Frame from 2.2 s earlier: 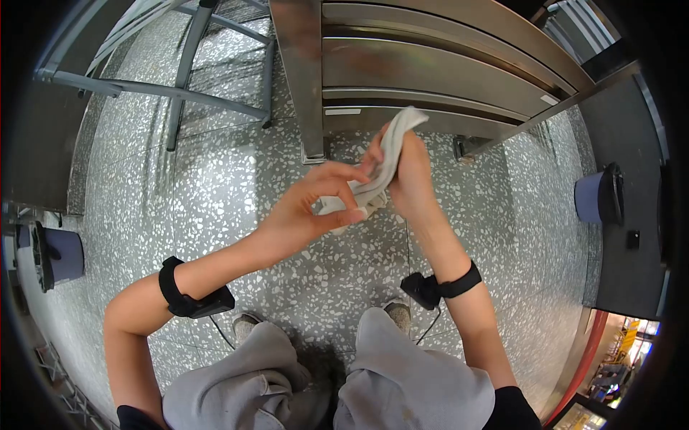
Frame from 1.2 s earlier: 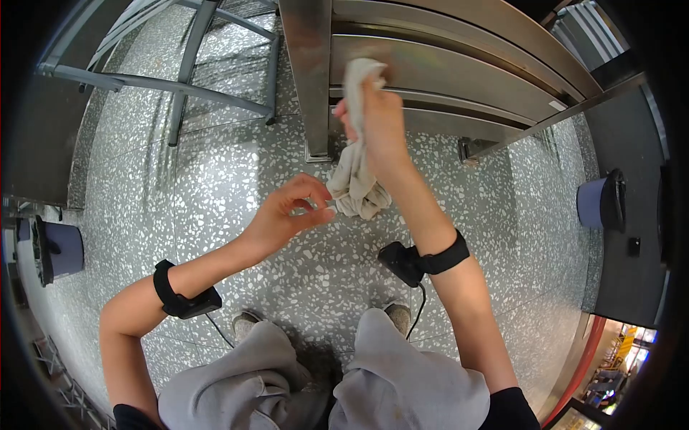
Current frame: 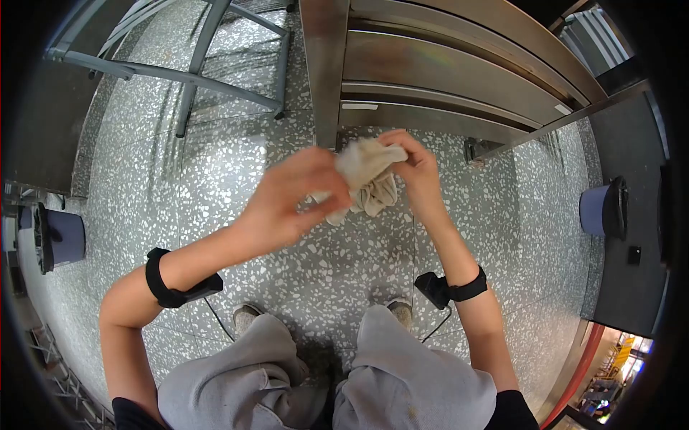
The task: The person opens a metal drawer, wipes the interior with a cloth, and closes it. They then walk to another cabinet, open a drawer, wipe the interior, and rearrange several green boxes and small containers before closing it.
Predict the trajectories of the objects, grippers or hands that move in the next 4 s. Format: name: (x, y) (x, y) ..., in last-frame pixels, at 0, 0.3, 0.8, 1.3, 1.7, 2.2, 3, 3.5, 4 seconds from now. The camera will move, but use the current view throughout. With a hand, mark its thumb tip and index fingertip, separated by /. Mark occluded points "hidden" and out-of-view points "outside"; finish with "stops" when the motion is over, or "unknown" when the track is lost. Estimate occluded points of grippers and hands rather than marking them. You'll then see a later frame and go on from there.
off-white cleaning cloth: (366, 174) (389, 168) (395, 111) (397, 112) (381, 112) (384, 112) stops
left hand: (339, 209)/(336, 199) (368, 271)/(374, 264) (350, 213)/(347, 208) (343, 219)/(343, 214) (346, 221)/(346, 216) (342, 223)/(342, 219) (341, 226)/(340, 220) (346, 228)/(346, 223) (347, 226)/(346, 223)
right hand: (377, 164)/(378, 142) (408, 134)/(377, 138) (371, 83)/(383, 67) (371, 72)/(373, 71) (364, 76)/(372, 60) (371, 74)/(373, 57) (365, 76)/(369, 59) (376, 72)/(379, 54) (366, 72)/(368, 63)

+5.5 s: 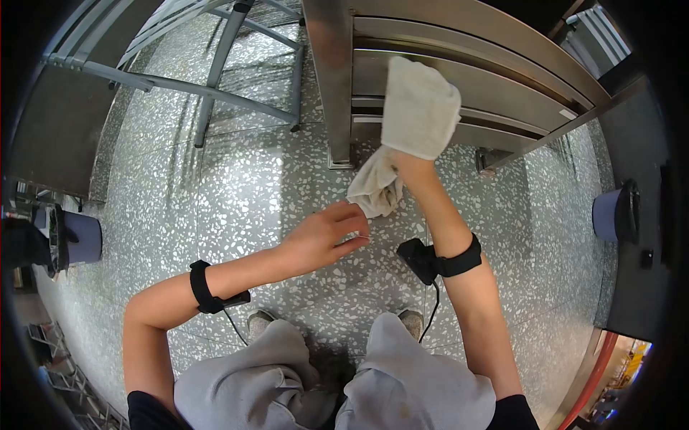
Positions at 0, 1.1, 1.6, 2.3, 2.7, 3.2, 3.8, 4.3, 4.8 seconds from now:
off-white cleaning cloth: (411, 127) (394, 128) (398, 126) (416, 123) (417, 127) (398, 122) (388, 119) (382, 185) (392, 185)
left hand: (363, 245)/(361, 236) (368, 244)/(367, 236) (369, 242)/(367, 235) (363, 240)/(363, 234) (366, 239)/(364, 232) (369, 238)/(367, 231) (367, 236)/(366, 227) (359, 201)/(360, 197) (357, 186)/(356, 187)
right hand: (393, 97)/(400, 77) (381, 91)/(387, 80) (388, 100)/(402, 83) (420, 94)/(427, 80) (410, 92)/(415, 90) (396, 93)/(400, 98) (375, 88)/(381, 100) (379, 172)/(385, 160) (418, 145)/(408, 142)

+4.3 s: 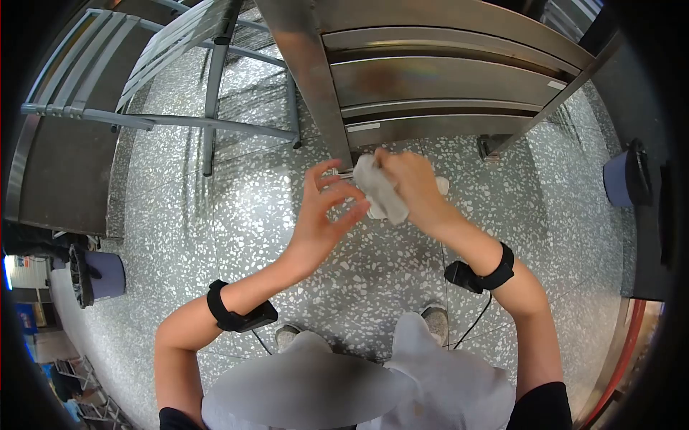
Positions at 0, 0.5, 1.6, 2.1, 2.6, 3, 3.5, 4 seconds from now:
off-white cleaning cloth: (382, 189) (389, 187) (374, 222) (382, 229) (376, 229) (346, 276) (347, 266) (348, 265)
stainless steel drawer: (437, 124) (437, 124) (437, 124) (437, 124) (451, 143) (467, 219) (462, 223) (456, 243)
left hand: (361, 208)/(361, 204) (357, 193)/(356, 195) (377, 251)/(371, 252) (369, 281)/(363, 279) (353, 284)/(349, 279) (353, 269)/(347, 268) (352, 264)/(349, 263) (358, 258)/(357, 255)
right hand: (377, 177)/(381, 164) (406, 146)/(397, 144) (367, 201)/(365, 187) (466, 93)/(448, 99) (481, 140)/(464, 144) (518, 279)/(491, 287) (558, 274)/(528, 284) (555, 303)/(532, 318)

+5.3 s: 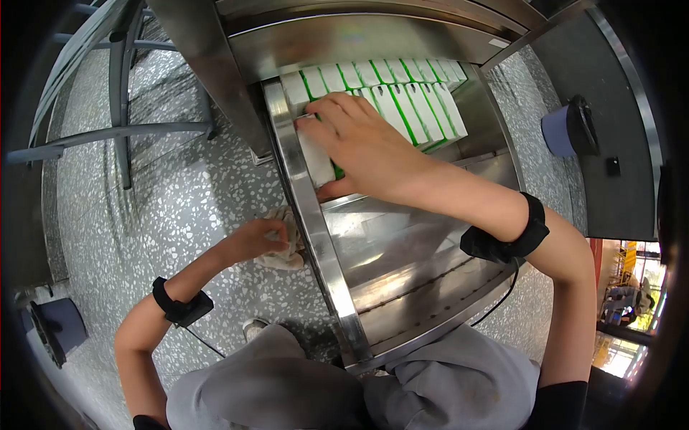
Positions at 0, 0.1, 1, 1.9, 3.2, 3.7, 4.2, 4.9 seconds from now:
small worn white box: (315, 157) (316, 158) (483, 107) (438, 113) (430, 100) (430, 100) (430, 100) (448, 107)
row of green and white boxes: (405, 114) (405, 114) (405, 114) (367, 131) (349, 116) (344, 114) (358, 118) (358, 118)
right hand: (324, 186)/(307, 124) (327, 184)/(307, 126) (502, 137)/(498, 81) (451, 94)/(432, 108) (391, 158)/(388, 152) (331, 198)/(321, 167) (391, 169)/(388, 159) (452, 116)/(459, 93)

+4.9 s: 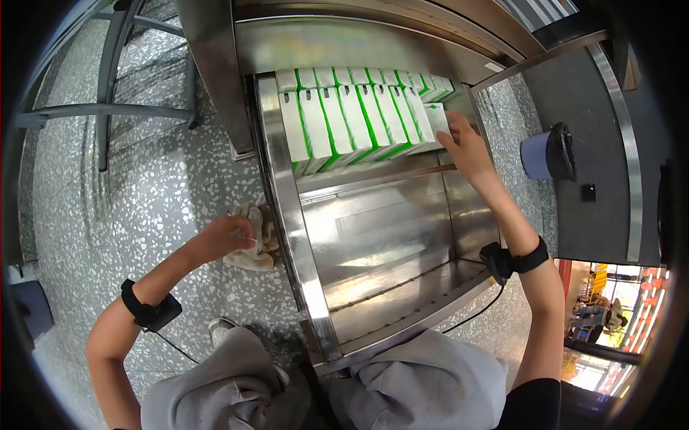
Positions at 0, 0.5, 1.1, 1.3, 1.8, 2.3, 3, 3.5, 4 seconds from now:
off-white cleaning cloth: (253, 243) (252, 243) (253, 243) (253, 242) (257, 245) (256, 254) (283, 212) (298, 203) (368, 217)
stainless steel drawer: (379, 215) (379, 215) (379, 215) (379, 215) (376, 225) (384, 201) (375, 101) (371, 96) (413, 91)
left hand: (252, 245)/(245, 243) (254, 245)/(248, 242) (251, 245)/(245, 245) (249, 246)/(244, 244) (254, 246)/(248, 245) (261, 246)/(257, 243) (267, 254)/(261, 252) (299, 256)/(288, 253) (388, 212)/(375, 218)
right hand: (438, 132)/(448, 110) (439, 128)/(439, 107) (447, 128)/(445, 118) (469, 155)/(467, 137) (472, 310)/(479, 248) (473, 275)/(506, 207) (445, 117)/(457, 131) (431, 80)/(443, 95) (366, 240)/(338, 213)

